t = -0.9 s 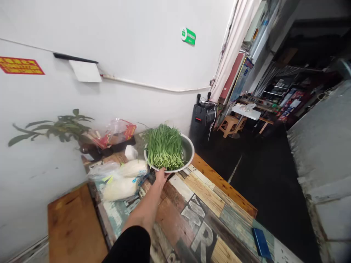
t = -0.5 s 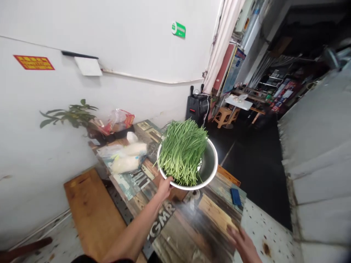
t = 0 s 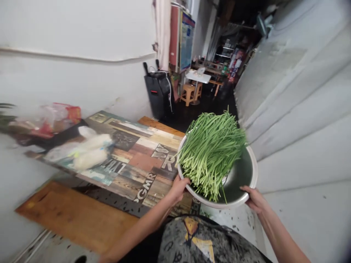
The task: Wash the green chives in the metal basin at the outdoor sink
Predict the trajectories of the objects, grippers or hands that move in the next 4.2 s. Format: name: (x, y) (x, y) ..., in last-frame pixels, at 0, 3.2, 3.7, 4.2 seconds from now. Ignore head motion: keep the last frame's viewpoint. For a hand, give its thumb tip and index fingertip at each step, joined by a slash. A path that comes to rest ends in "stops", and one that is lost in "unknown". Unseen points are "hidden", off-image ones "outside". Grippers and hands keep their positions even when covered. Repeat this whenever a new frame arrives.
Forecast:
metal basin of green chives: (217, 165) outside hidden hidden

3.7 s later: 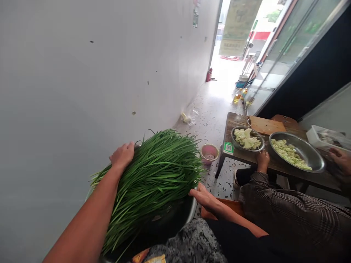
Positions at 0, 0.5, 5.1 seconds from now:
metal basin of green chives: (149, 203) (161, 146) (242, 55)
left hand: (132, 142)/(131, 146) (155, 109)/(154, 114) (245, 47)/(243, 50)
right hand: (190, 193)/(189, 192) (189, 146)/(188, 146) (252, 46)/(251, 47)

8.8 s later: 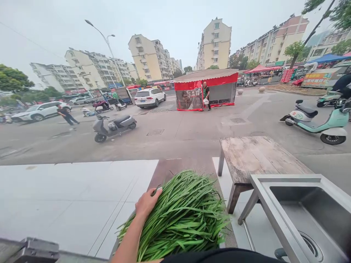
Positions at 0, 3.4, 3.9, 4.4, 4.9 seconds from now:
metal basin of green chives: (177, 225) (323, 231) (322, 230) (323, 232) (317, 226)

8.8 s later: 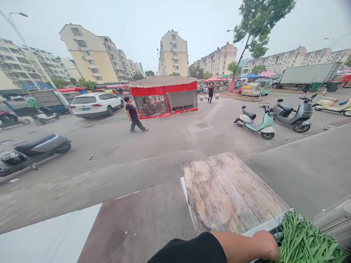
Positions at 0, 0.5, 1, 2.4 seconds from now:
metal basin of green chives: (307, 247) outside outside outside

